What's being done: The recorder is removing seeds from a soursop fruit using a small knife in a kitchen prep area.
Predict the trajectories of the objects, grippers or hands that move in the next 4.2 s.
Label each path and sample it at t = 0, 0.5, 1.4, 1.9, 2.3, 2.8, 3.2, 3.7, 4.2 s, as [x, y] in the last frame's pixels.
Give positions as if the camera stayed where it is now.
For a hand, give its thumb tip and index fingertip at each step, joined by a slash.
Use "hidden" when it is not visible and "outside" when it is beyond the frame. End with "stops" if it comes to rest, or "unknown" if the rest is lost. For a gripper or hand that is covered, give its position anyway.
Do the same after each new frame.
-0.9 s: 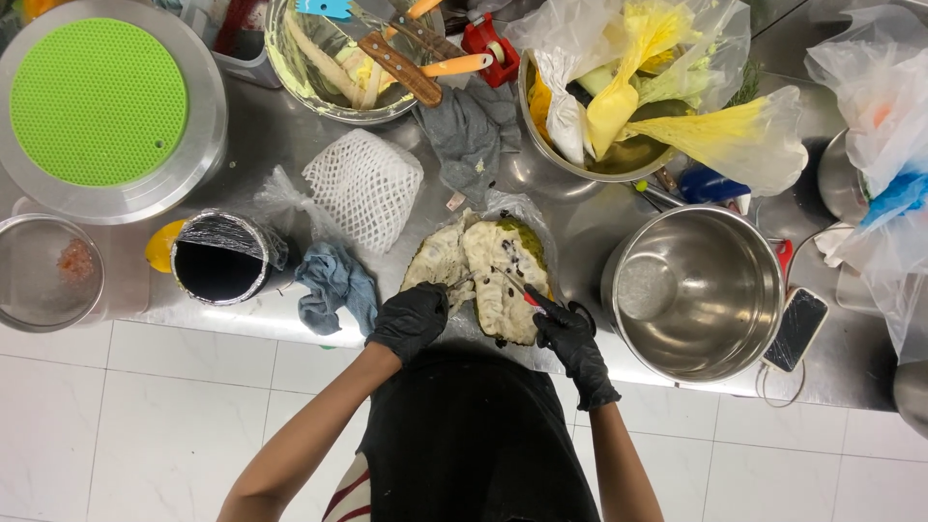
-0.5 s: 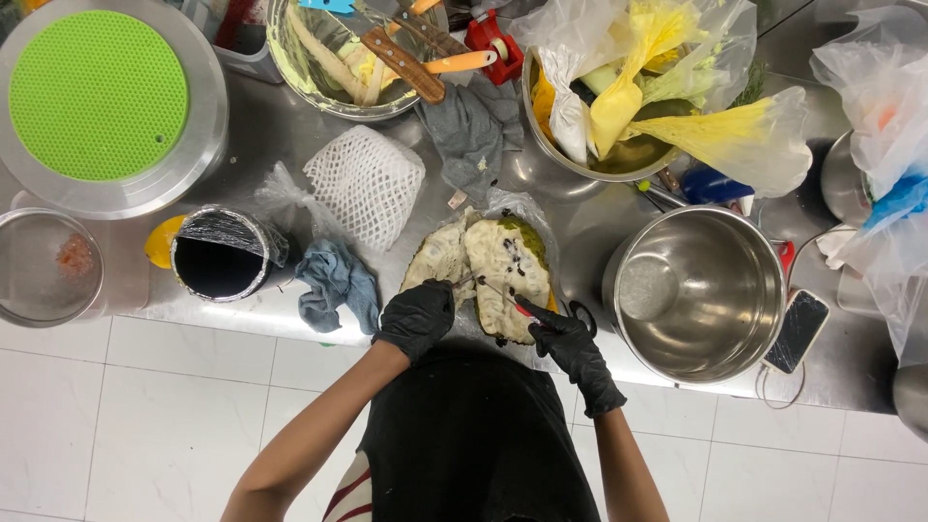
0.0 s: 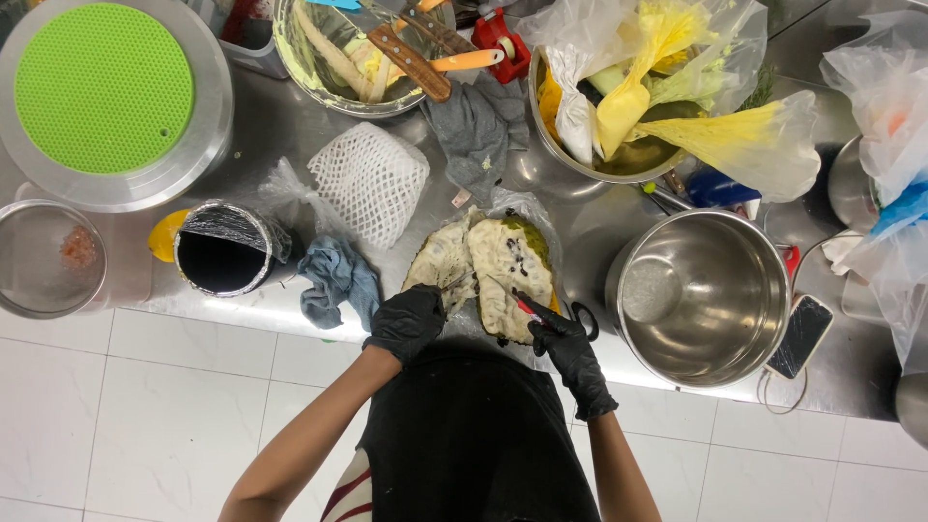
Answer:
small red-handled knife: [518, 302] [511, 311] [502, 312] [506, 328] [529, 284] [524, 292] [520, 281] [540, 284] [521, 285]
small metal fork: [451, 289] [450, 298] [441, 306] [439, 311] [467, 236] [467, 264] [470, 261] [473, 263] [472, 268]
left hand: [437, 306]/[435, 304] [439, 317]/[436, 318] [433, 330]/[431, 325] [433, 335]/[433, 328] [471, 266]/[468, 261] [466, 291]/[459, 288] [470, 290]/[467, 282] [472, 291]/[470, 289] [471, 300]/[468, 296]
right hand: [531, 326]/[528, 311] [531, 332]/[514, 301] [524, 341]/[507, 296] [526, 346]/[509, 312] [534, 311]/[536, 277] [533, 318]/[530, 283] [536, 314]/[530, 273] [553, 318]/[546, 279] [537, 317]/[531, 277]

